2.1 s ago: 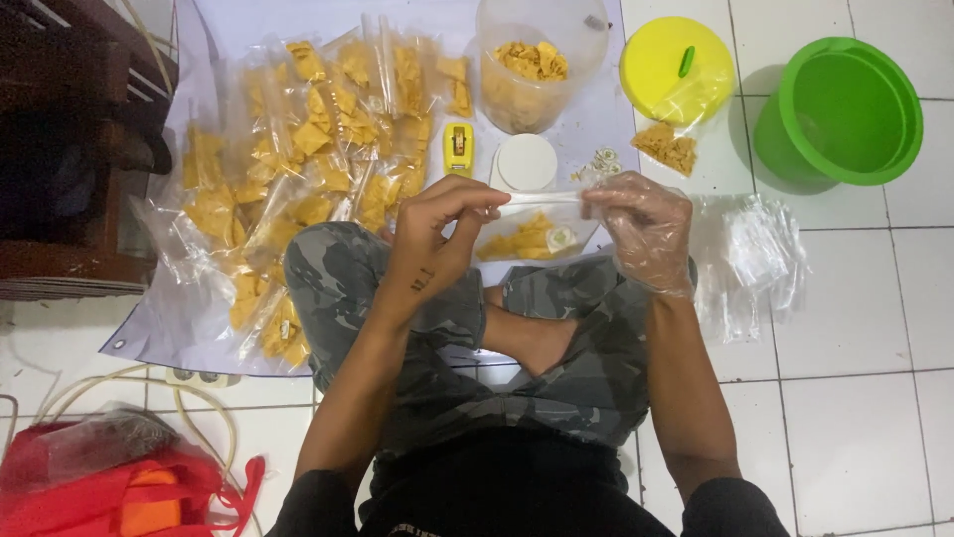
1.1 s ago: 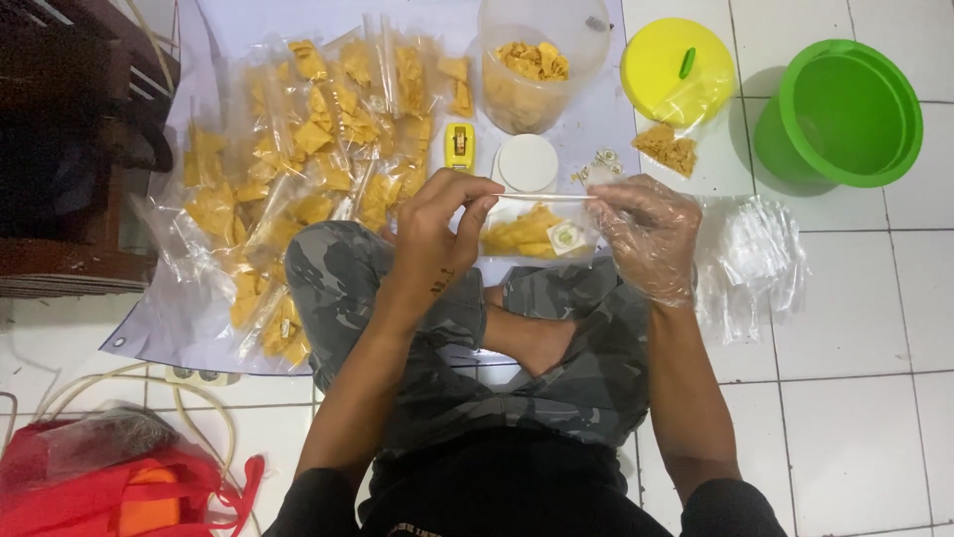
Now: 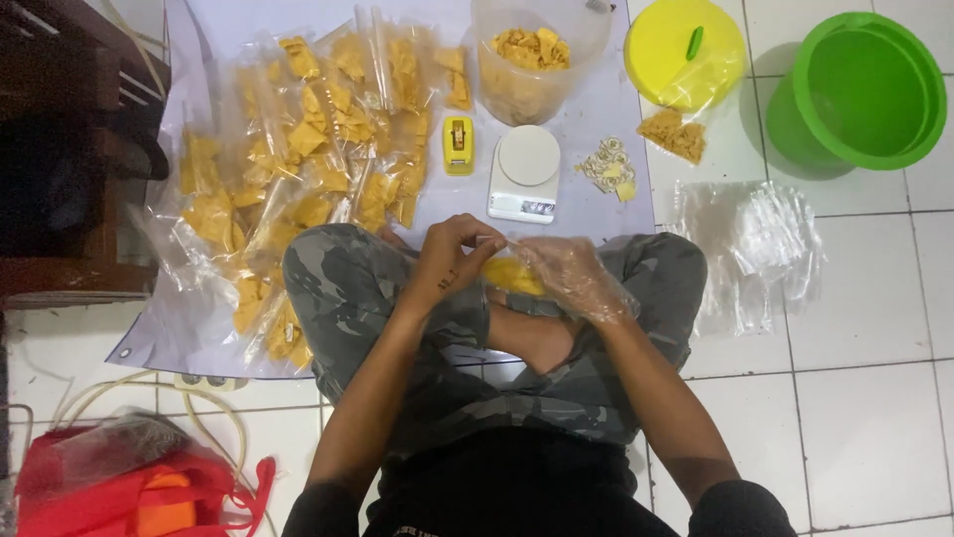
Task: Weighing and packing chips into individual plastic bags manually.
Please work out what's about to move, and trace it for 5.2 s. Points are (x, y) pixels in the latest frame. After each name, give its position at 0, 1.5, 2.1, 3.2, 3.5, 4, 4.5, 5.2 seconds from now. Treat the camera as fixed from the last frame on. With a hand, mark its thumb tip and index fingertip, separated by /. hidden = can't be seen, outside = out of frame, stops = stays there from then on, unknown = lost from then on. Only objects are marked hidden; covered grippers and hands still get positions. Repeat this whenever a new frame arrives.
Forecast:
labelled clear bag of chips: (511, 270) (605, 175) (604, 179) (565, 211) (550, 221) (559, 218) (553, 220) (551, 233)
left hand: (498, 240)/(503, 235) (466, 140)/(464, 158) (473, 156)/(470, 165) (560, 184)/(542, 150) (541, 190)/(520, 161) (555, 213)/(562, 210) (561, 203)/(563, 213) (551, 229)/(527, 236)
right hand: (521, 246)/(514, 245) (632, 164)/(623, 164) (633, 165)/(623, 168) (578, 182)/(568, 180) (584, 204)/(575, 197) (582, 207)/(575, 201) (565, 208)/(559, 204) (571, 226)/(568, 227)

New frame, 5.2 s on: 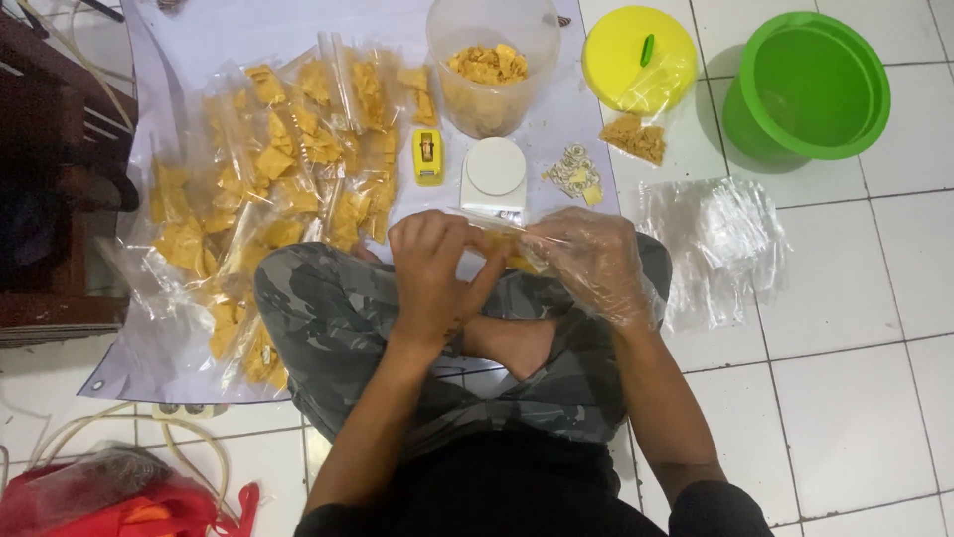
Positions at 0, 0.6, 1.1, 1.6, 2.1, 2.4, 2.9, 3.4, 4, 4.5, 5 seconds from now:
labelled clear bag of chips: (510, 243) (515, 263) (315, 161) (318, 102) (342, 93) stops
clear plastic bag: hidden hidden hidden hidden hidden (720, 246) (624, 259) (543, 212) (482, 199) (446, 106) (425, 19)
left hand: (505, 240)/(482, 248) (504, 247)/(507, 242) (289, 164)/(294, 171) (300, 98)/(301, 103) (322, 121)/(298, 98) (347, 166)/(334, 141) (533, 239)/(557, 221) (497, 223)/(508, 229) (462, 203)/(425, 217) (451, 142)/(437, 145) (405, 48)/(383, 53)
right hand: (525, 236)/(522, 237) (522, 250)/(528, 237) (613, 223)/(614, 214) (693, 217)/(694, 212) (699, 258)/(700, 265) (731, 258)/(728, 254) (652, 235)/(654, 219) (583, 230)/(573, 242) (529, 209)/(529, 211) (454, 121)/(454, 118) outside/(486, 20)

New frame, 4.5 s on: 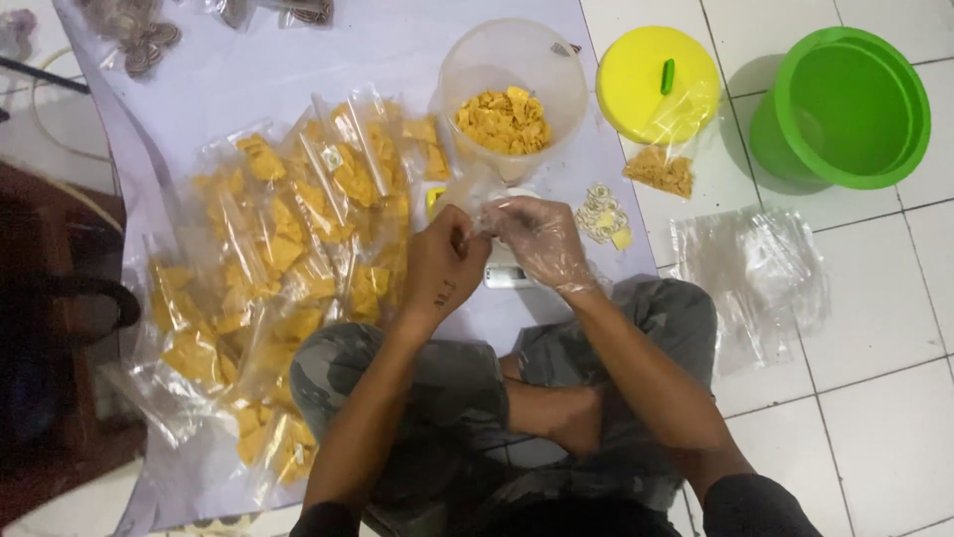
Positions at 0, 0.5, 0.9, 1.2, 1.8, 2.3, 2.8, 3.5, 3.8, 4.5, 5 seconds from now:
clear plastic bag: (474, 201) (445, 114) (359, 85) (388, 91) (409, 97) (409, 98) (411, 87) (499, 95) (518, 103) (527, 112) (534, 114)
handful of yellow chips: hidden hidden hidden hidden hidden hidden (489, 124) (541, 68) (568, 57) (570, 68) (561, 76)
left hand: (483, 239)/(468, 244) (425, 147)/(403, 160) (362, 148)/(337, 152) (384, 149)/(371, 132) (397, 149)/(382, 117) (398, 150)/(382, 118) (399, 142)/(380, 116) (480, 89)/(487, 49) (512, 92)/(498, 68) (521, 109)/(515, 76) (528, 97)/(527, 66)
right hand: (485, 217)/(485, 213) (504, 70)/(501, 86) (489, 112)/(506, 106) (468, 99)/(494, 109) (475, 157)/(459, 114) (471, 148)/(469, 111) (468, 133)/(472, 99) (533, 73)/(534, 63) (562, 61)/(560, 53) (566, 73)/(571, 66) (555, 88)/(564, 80)

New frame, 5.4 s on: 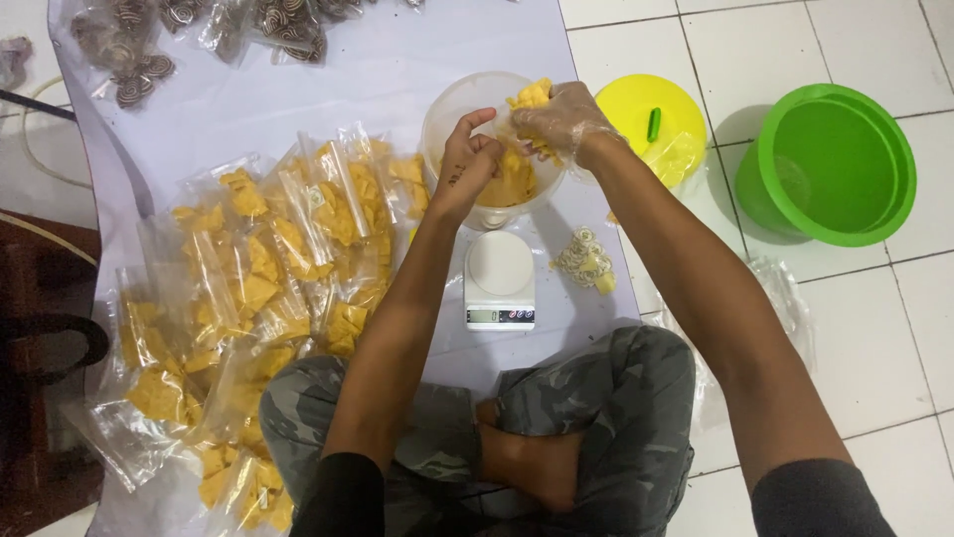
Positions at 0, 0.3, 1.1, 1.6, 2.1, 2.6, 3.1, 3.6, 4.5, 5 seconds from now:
clear plastic bag: (508, 164) (504, 163) (497, 159) (445, 145) (402, 201) (394, 330) (433, 374) (461, 353) (494, 323) (499, 304)
handful of yellow chips: (525, 131) (513, 139) (497, 161) (443, 142) (421, 190) (401, 334) (434, 382) (448, 368) (498, 341) (496, 297)
single yellow chip: hidden hidden (556, 285) (556, 285) (556, 285) (558, 284) (527, 153) hidden hidden hidden
left hand: (497, 147)/(496, 115) (488, 141)/(485, 105) (477, 135)/(471, 98) (413, 126)/(394, 78) (368, 247)/(350, 201) (379, 360)/(363, 314) (423, 384)/(420, 341) (445, 364)/(431, 328) (502, 368)/(495, 322) (492, 309)/(494, 294)
right hand: (515, 122)/(525, 123) (501, 138)/(522, 126) (504, 106)/(504, 93) (542, 114)/(534, 107) (570, 255)/(559, 248) (559, 286)/(558, 277) (534, 154)/(534, 137) (482, 424)/(493, 326) (516, 345)/(507, 325) (541, 295)/(533, 284)

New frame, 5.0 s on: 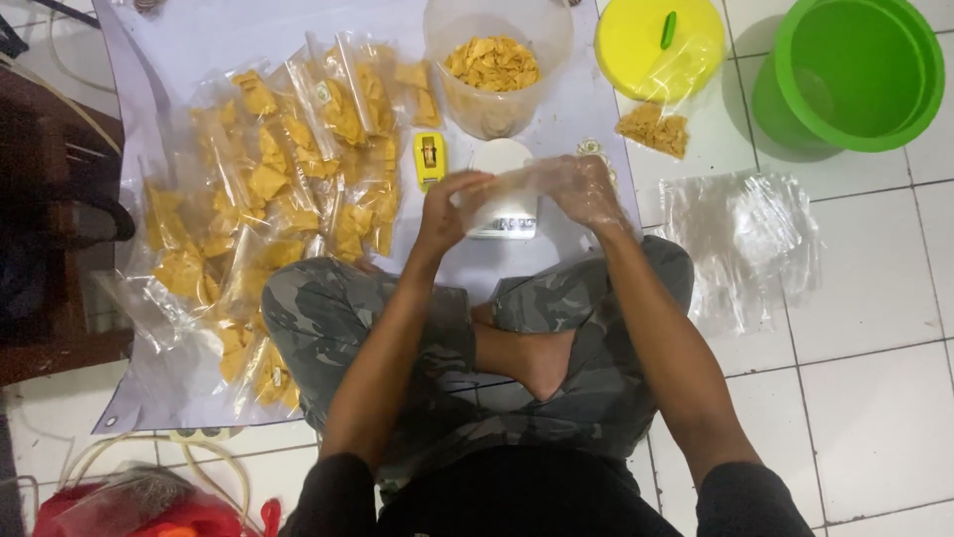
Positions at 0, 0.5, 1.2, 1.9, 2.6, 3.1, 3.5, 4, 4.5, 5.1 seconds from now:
clear plastic bag: (499, 194) (498, 178) (501, 186) (513, 210) (505, 194) (421, 13) (425, 16) (426, 12) (426, 14) (452, 149)
handful of yellow chips: (497, 190) (498, 162) (499, 169) (503, 207) (483, 193) outside outside outside outside (439, 160)
left hand: (492, 194)/(494, 179) (475, 183)/(485, 184) (461, 227)/(450, 226) (502, 261)/(500, 267) (489, 186)/(487, 177) outside/(403, 14) (430, 2)/(412, 15) (427, 5)/(408, 17) (427, 7)/(417, 12) (405, 135)/(437, 123)
right hand: (540, 181)/(532, 170) (525, 197)/(523, 189) (565, 211)/(569, 198) (530, 196)/(522, 207) (562, 130)/(550, 141) (543, 182)/(527, 190) (550, 182)/(533, 194) (549, 184)/(531, 195) (549, 184)/(529, 195) (505, 183)/(518, 138)

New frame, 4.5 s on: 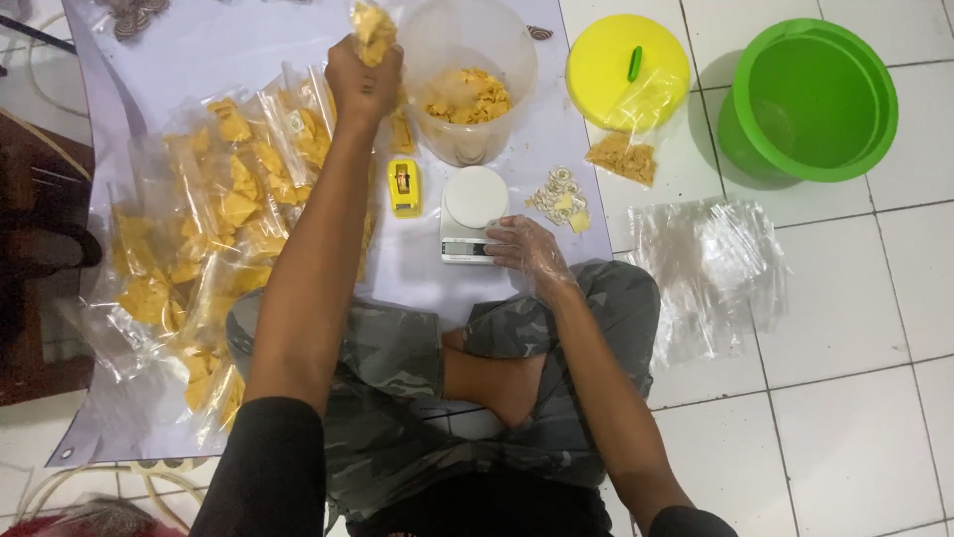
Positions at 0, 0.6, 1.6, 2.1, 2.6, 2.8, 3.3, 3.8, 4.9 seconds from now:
clear plastic bag: (396, 52) (423, 181) (473, 212) (469, 217) (476, 217) (475, 214) (475, 214) (475, 214) (483, 251)
handful of yellow chips: (373, 31) (410, 192) (470, 202) (468, 205) (476, 199) (476, 197) (476, 197) (476, 197) (463, 249)
left hand: (396, 47)/(387, 52) (374, 169)/(406, 157) (441, 252)/(459, 252) (440, 257)/(453, 255) (425, 250)/(447, 252) (420, 255)/(437, 256) (420, 257)/(434, 260) (421, 256)/(435, 261) (463, 253)/(479, 241)
right hand: (517, 216)/(500, 225) (469, 218)/(485, 173) (489, 231)/(489, 228) (495, 240)/(489, 205) (505, 237)/(489, 200) (526, 247)/(507, 201) (516, 233)/(522, 221) (507, 243)/(512, 241) (520, 222)/(517, 231)

